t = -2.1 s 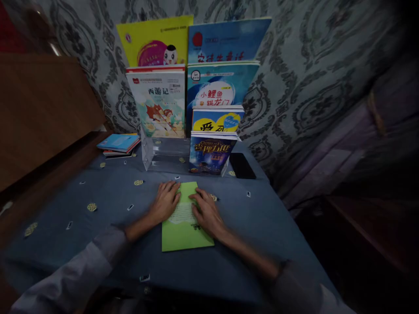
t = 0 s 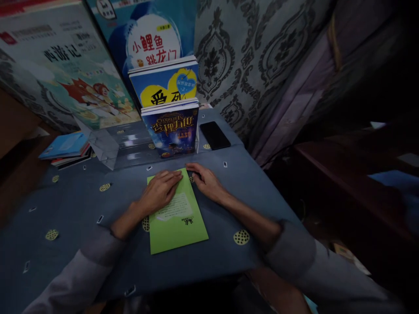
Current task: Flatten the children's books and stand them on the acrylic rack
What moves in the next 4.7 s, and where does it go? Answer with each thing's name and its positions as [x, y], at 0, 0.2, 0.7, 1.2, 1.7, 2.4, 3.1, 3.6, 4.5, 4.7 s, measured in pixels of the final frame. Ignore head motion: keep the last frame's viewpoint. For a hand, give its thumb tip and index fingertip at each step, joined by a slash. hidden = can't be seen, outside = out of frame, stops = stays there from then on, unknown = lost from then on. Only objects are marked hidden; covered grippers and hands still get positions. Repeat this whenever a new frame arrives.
left hand: [177, 184]/[186, 177] [181, 181]/[190, 175] [182, 181]/[191, 174] [181, 182]/[191, 178] [185, 190]/[195, 190] [190, 223]/[204, 223] [187, 222]/[198, 214] [150, 191]/[155, 180] stops
right hand: [193, 175]/[183, 165] [192, 174]/[183, 166] [193, 174]/[183, 165] [194, 176]/[180, 167] [192, 175]/[181, 168] [182, 187]/[181, 169] [182, 189]/[177, 176] [165, 204]/[158, 189] [167, 252]/[157, 221] [179, 248]/[168, 215]

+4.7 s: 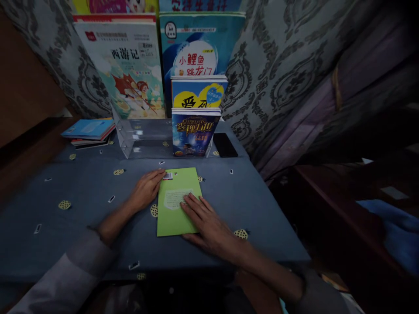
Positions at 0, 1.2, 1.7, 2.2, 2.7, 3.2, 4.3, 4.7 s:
left hand: [160, 181]/[168, 173] [141, 171]/[136, 161] [111, 171]/[104, 166] [169, 177]/[173, 170] [190, 175]/[200, 169] [194, 173]/[204, 167] [198, 227]/[212, 207] [194, 221]/[195, 193]
right hand: [184, 235]/[178, 204] [201, 184]/[199, 172] [208, 180]/[208, 169] [199, 181]/[196, 171] [200, 182]/[195, 172] [200, 182]/[195, 172] [210, 226]/[204, 208] [203, 226]/[198, 201]

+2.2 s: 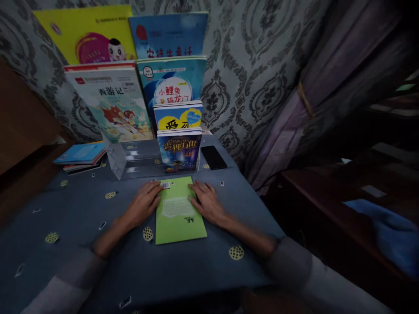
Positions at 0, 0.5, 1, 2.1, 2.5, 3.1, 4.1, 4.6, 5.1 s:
green children's book with a boy on the cover: [179, 209] [179, 209] [179, 209] [179, 209] [179, 209] [179, 212] [184, 260] [186, 271] [184, 224]
left hand: [160, 196]/[164, 188] [182, 191]/[191, 184] [185, 189]/[194, 182] [192, 248]/[203, 223] [189, 241]/[187, 210] [187, 252]/[184, 217] [171, 302]/[191, 278] [164, 313]/[183, 284] [159, 209]/[158, 185]
right hand: [191, 197]/[187, 186] [192, 197]/[187, 187] [191, 198]/[186, 188] [205, 245]/[196, 226] [197, 246]/[191, 218] [180, 192]/[180, 179] [186, 238]/[182, 211] [197, 235]/[186, 221] [203, 232]/[191, 229]

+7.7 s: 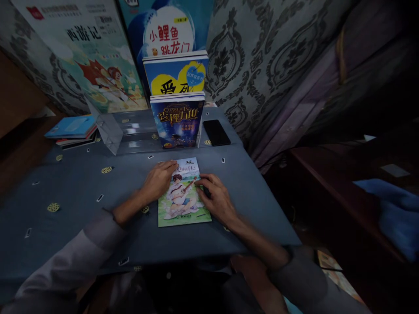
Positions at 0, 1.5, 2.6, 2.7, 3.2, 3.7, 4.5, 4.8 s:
left hand: [170, 172]/[180, 166] [185, 171]/[200, 167] [188, 187]/[204, 183] [189, 191]/[205, 187] [192, 215]/[209, 212] [182, 240]/[200, 225] [163, 188]/[160, 171] [155, 177]/[151, 168]
right hand: [199, 188]/[192, 185] [197, 186]/[191, 175] [204, 204]/[194, 191] [205, 208]/[194, 196] [214, 239]/[200, 221] [221, 238]/[202, 223] [189, 198]/[187, 183] [188, 199]/[186, 183]

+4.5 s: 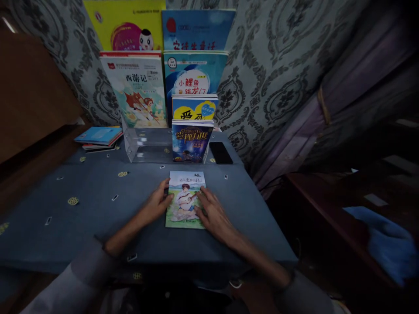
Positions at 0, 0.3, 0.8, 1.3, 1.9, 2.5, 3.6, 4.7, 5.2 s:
green children's book with a boy on the cover: [187, 200] [188, 197] [191, 195] [188, 170] [184, 215] [185, 219] [183, 216] [177, 185] [170, 194]
left hand: [173, 193]/[172, 178] [168, 182]/[164, 175] [181, 186]/[180, 184] [173, 158]/[176, 165] [173, 224]/[180, 215] [168, 230]/[178, 219] [172, 229]/[179, 215] [173, 167]/[167, 174] [180, 188]/[185, 186]
right hand: [195, 206]/[194, 192] [194, 206]/[193, 192] [200, 199]/[207, 180] [204, 174]/[203, 158] [204, 223]/[186, 210] [168, 194]/[169, 180] [205, 258]/[191, 240] [182, 197]/[179, 204] [182, 213]/[175, 211]

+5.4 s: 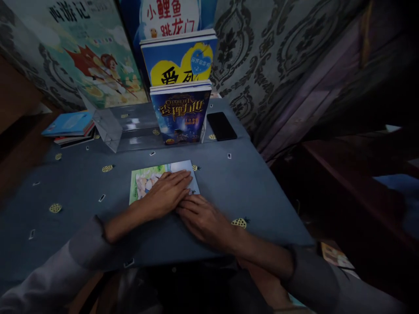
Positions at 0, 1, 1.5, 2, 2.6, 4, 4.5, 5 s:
green children's book with a boy on the cover: [164, 185] [164, 185] [164, 185] [164, 185] [164, 185] [162, 188] [166, 196] [161, 186]
left hand: [188, 191]/[196, 184] [142, 183]/[145, 173] [157, 191]/[161, 181] [191, 212]/[201, 202] [187, 218]/[199, 207] [136, 180]/[136, 180] [133, 199]/[134, 193] [139, 224]/[149, 212]
right hand: [181, 215]/[173, 214] [177, 193]/[172, 180] [185, 185]/[177, 169] [189, 184]/[179, 169] [195, 202]/[185, 179] [192, 203]/[185, 202] [187, 201]/[187, 201] [185, 192]/[176, 184]

